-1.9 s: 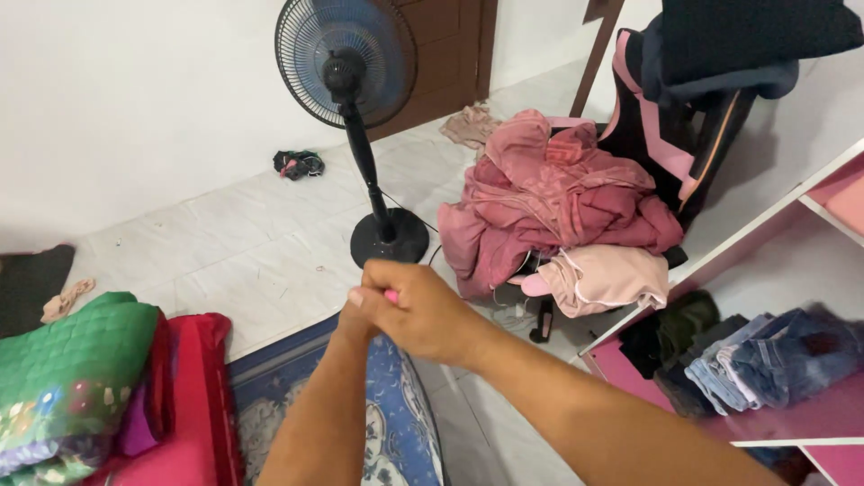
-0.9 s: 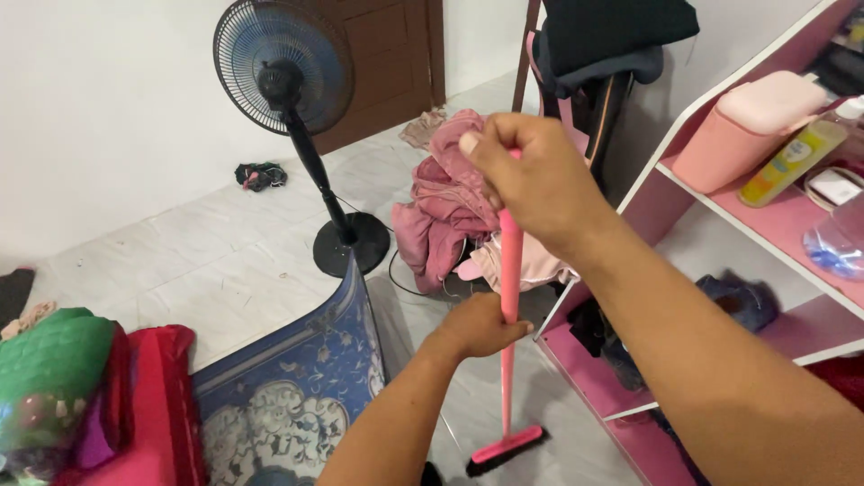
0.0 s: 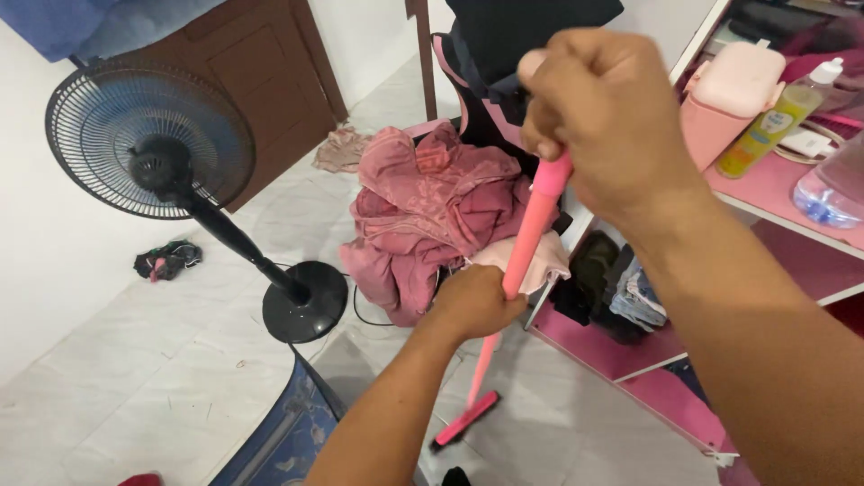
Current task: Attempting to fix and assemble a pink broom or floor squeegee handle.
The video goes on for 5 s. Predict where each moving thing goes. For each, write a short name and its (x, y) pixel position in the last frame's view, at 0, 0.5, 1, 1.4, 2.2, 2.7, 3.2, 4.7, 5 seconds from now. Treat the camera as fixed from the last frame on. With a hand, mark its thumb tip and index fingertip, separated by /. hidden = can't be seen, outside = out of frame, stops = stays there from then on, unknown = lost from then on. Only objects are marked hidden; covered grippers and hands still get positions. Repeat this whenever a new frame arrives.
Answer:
pink broom: (517, 273) (439, 273) (440, 240) (445, 243) (393, 167) (381, 164) (372, 164) (389, 179) (490, 155)
black and pink gaming chair: (497, 142) (497, 142) (497, 142) (497, 142) (516, 138) (501, 117) (473, 96) (464, 123) (460, 138)
left hand: (515, 300)/(495, 306) (426, 284)/(418, 283) (445, 263)/(439, 261) (448, 259)/(436, 262) (408, 188)/(401, 195) (399, 173)/(393, 180) (394, 170)/(394, 177) (413, 184)/(410, 189) (499, 168)/(487, 179)
right hand: (527, 74)/(558, 123) (390, 273)/(422, 285) (424, 134)/(451, 182) (492, 90)/(456, 101) (532, 145)/(559, 157) (504, 133)/(546, 119) (457, 119)/(511, 107) (446, 163)/(460, 139) (538, 10)/(489, 56)

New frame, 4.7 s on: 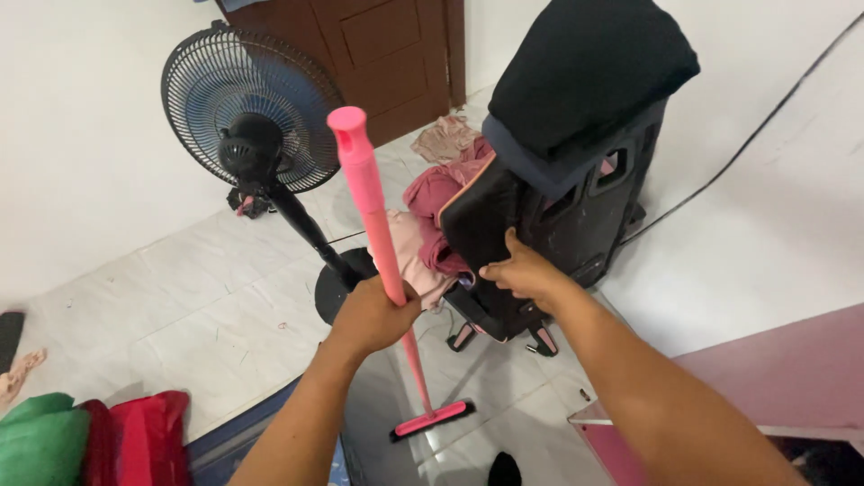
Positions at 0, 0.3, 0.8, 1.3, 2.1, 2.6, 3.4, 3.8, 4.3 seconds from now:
pink broom: (393, 283) (526, 311) (767, 446) (674, 389) (645, 372) (688, 376) (582, 347) (516, 414) (439, 386)
black and pink gaming chair: (533, 216) (517, 227) stops
left hand: (418, 301)/(416, 301) (528, 338)/(512, 338) (696, 428)/(693, 419) (674, 386)/(676, 355) (658, 388)/(666, 362) (670, 379)/(666, 373) (606, 398)/(609, 389) (556, 405)/(555, 403) (475, 399)/(469, 401)
right hand: (485, 267)/(522, 233) (656, 189)/(561, 202) unknown

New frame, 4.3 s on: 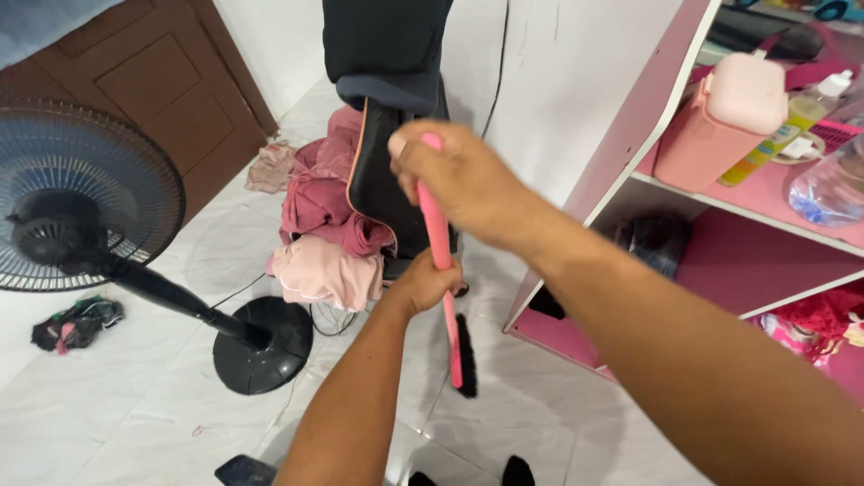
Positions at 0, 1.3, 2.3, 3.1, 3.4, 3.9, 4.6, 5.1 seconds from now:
pink broom: (440, 254) (397, 317) (237, 359) outside outside outside outside (57, 329)
left hand: (460, 281)/(457, 288) (426, 302)/(428, 300) (303, 340)/(304, 336) (0, 379)/(6, 384) (7, 371)/(13, 379) (5, 374)/(14, 381) (26, 404)/(33, 410) (181, 342)/(171, 353)
right hand: (393, 144)/(408, 183) (318, 306)/(329, 332) outside/(27, 303) (206, 314)/(213, 280) (195, 310)/(192, 282) (204, 321)/(211, 310) (152, 355)/(158, 346) outside

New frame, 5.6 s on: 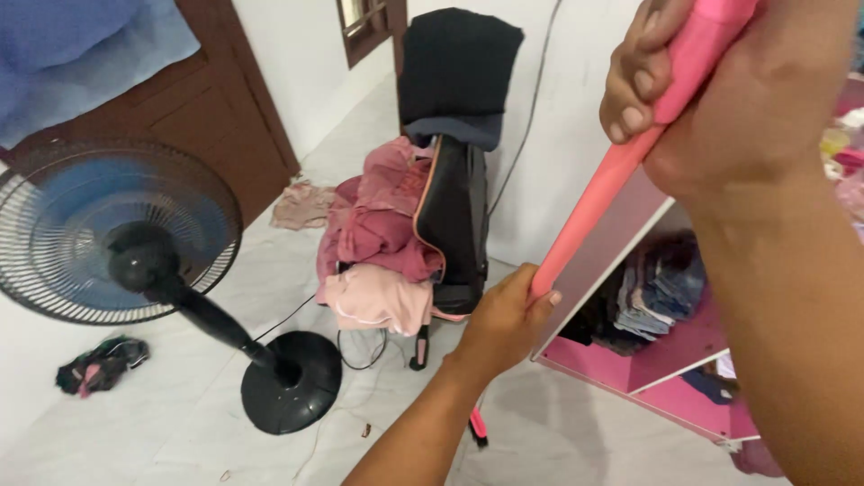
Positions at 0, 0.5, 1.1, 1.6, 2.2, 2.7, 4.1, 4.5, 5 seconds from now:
pink broom: (556, 259) (659, 190) (587, 210) (590, 219) (537, 246) (538, 238) (572, 241) (577, 240) (605, 233)
left hand: (555, 294)/(542, 283) (627, 226)/(616, 219) (579, 227)/(577, 212) (578, 235)/(576, 218) (523, 261)/(526, 255) (497, 233)/(514, 230) (559, 261)/(557, 255) (568, 265)/(562, 263) (591, 260)/(587, 252)
right hand: outside/(683, 75) outside/(768, 142) (604, 181)/(603, 205) (610, 191)/(598, 210) (577, 214)/(562, 231) (566, 209)/(549, 230) (601, 210)/(617, 238) (598, 206)/(627, 225) (616, 191)/(647, 212)

